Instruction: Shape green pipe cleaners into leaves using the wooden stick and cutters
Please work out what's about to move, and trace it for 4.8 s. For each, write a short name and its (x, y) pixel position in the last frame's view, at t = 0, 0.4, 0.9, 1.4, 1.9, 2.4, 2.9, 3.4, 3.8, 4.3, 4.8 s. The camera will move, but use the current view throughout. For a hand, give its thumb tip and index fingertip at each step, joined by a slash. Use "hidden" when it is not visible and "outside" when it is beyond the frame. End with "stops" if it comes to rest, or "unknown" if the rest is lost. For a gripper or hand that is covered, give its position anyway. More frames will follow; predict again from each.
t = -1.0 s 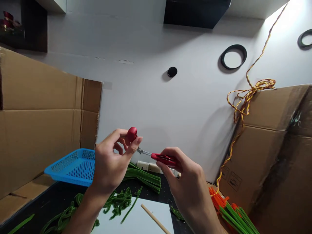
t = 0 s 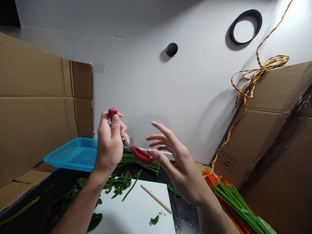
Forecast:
red-handled cutters: (128, 141) (91, 135) (117, 139) (119, 132) (108, 128) (116, 125) (118, 125) (118, 125) (115, 129) (118, 130) (118, 130)
left hand: (120, 112)/(122, 118) (103, 137)/(98, 136) (116, 136)/(115, 137) (122, 134)/(116, 134) (114, 122)/(111, 128) (120, 120)/(118, 128) (128, 122)/(122, 127) (116, 114)/(120, 130) (108, 115)/(117, 139) (111, 116)/(120, 141) (110, 112)/(122, 139)
right hand: (151, 148)/(151, 124) (156, 170)/(153, 159) (159, 168)/(155, 158) (166, 165)/(164, 155) (173, 163)/(171, 155) stops

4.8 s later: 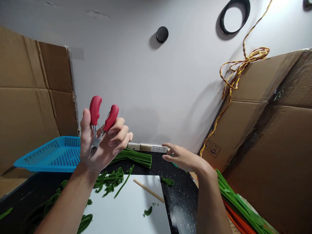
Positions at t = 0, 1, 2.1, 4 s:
red-handled cutters: (101, 124) (108, 125) (112, 125) (113, 123)
left hand: (89, 103)/(107, 135) (101, 108)/(113, 142) (97, 113)/(121, 133) (123, 123)/(111, 133)
right hand: (164, 156)/(161, 147) (165, 144)/(170, 152) (125, 151)/(116, 149) (156, 141)/(159, 148)

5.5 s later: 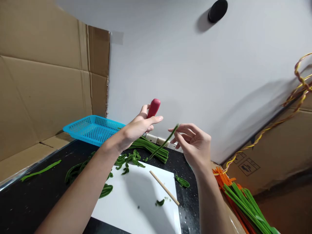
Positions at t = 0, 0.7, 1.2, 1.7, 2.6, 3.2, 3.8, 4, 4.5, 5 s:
red-handled cutters: (153, 110) (144, 105) (112, 94) (111, 88) (154, 99) (166, 110) (160, 116) (159, 117) (160, 120) (157, 118)
short green pipe cleaner: (164, 143) (137, 224) (154, 178) (171, 133) (229, 113) (225, 120) (223, 115) (227, 117) (236, 116) (230, 106)
left hand: (165, 117)/(157, 114) (155, 108)/(152, 106) (115, 83)/(125, 85) (111, 71)/(131, 77) (169, 106)/(158, 92) (182, 115)/(167, 105) (166, 113)/(163, 110) (158, 106)/(161, 111) (153, 106)/(168, 108) (152, 108)/(161, 106)
right hand: (174, 131)/(176, 132) (127, 228)/(137, 212) unknown

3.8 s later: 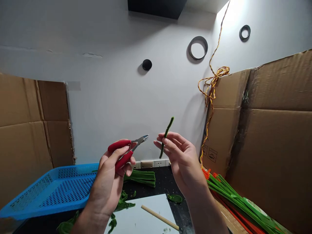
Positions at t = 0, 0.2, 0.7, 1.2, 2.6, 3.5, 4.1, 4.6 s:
red-handled cutters: (127, 150) (125, 150) (127, 153) (124, 153) (120, 160) (148, 171) (141, 171) (137, 171)
short green pipe cleaner: (165, 136) (167, 137) (170, 136) (166, 129) (161, 140) (170, 144) (167, 140) (167, 143)
left hand: (130, 145)/(128, 142) (122, 142)/(126, 144) (118, 143)/(131, 141) (117, 146)/(125, 141) (130, 152)/(132, 154) (164, 159)/(166, 169) (151, 149)/(155, 162) (142, 146)/(145, 155)
right hand: (164, 138)/(166, 137) (161, 139)/(163, 139) (173, 134)/(167, 135) (167, 135)/(163, 136) (159, 141)/(159, 131) (174, 135)/(171, 126) (171, 134)/(173, 132) (177, 133)/(184, 132)

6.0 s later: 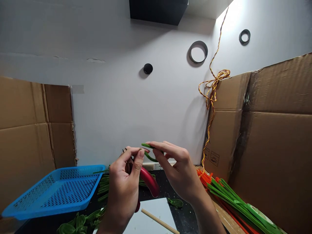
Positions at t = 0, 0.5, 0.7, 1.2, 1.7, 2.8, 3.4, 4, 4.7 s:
red-handled cutters: (141, 175) (138, 172) (137, 172) (137, 170) (136, 169) (137, 174) stops
short green pipe cleaner: (152, 155) (145, 154) (144, 154) (143, 154) (140, 152) (141, 154) (140, 156) (143, 159) (143, 161)
left hand: (144, 149)/(146, 153) (139, 147)/(141, 152) (139, 147)/(141, 152) (139, 148)/(140, 150) (137, 146)/(139, 148) (138, 146)/(141, 144) (138, 146)/(141, 144) (143, 148)/(146, 147) (143, 150)/(144, 152)
right hand: (154, 149)/(143, 145) (148, 153)/(138, 147) (148, 154)/(137, 147) (150, 156)/(136, 149) (148, 154)/(139, 146) (144, 154)/(142, 169) (142, 157)/(148, 172) (142, 158)/(150, 174) (144, 159)/(148, 178)

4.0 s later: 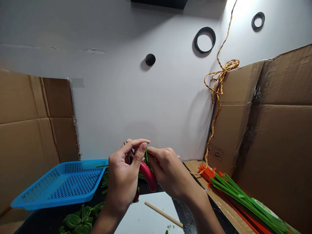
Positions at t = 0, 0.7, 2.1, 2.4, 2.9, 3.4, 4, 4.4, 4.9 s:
red-handled cutters: (142, 171) (141, 169) (127, 175) (127, 174) (128, 173) (125, 175) (125, 175) (122, 173) (122, 166)
short green pipe cleaner: (147, 153) (147, 155) (137, 147) (135, 148) (135, 147) (132, 146) (133, 147) (129, 146) (125, 142)
left hand: (147, 142)/(149, 142) (147, 144)/(147, 146) (127, 134)/(127, 137) (127, 134)/(126, 136) (126, 133)/(127, 138) (122, 133)/(124, 137) (123, 134)/(125, 139) (118, 131)/(120, 135) (115, 132)/(117, 136)
right hand: (145, 153)/(154, 169) (147, 153)/(152, 173) (142, 154)/(145, 148) (133, 160)/(140, 155) (138, 152)/(140, 160) (137, 154)/(139, 159) (140, 151)/(145, 164) (137, 155)/(146, 151) (108, 178)/(116, 160)

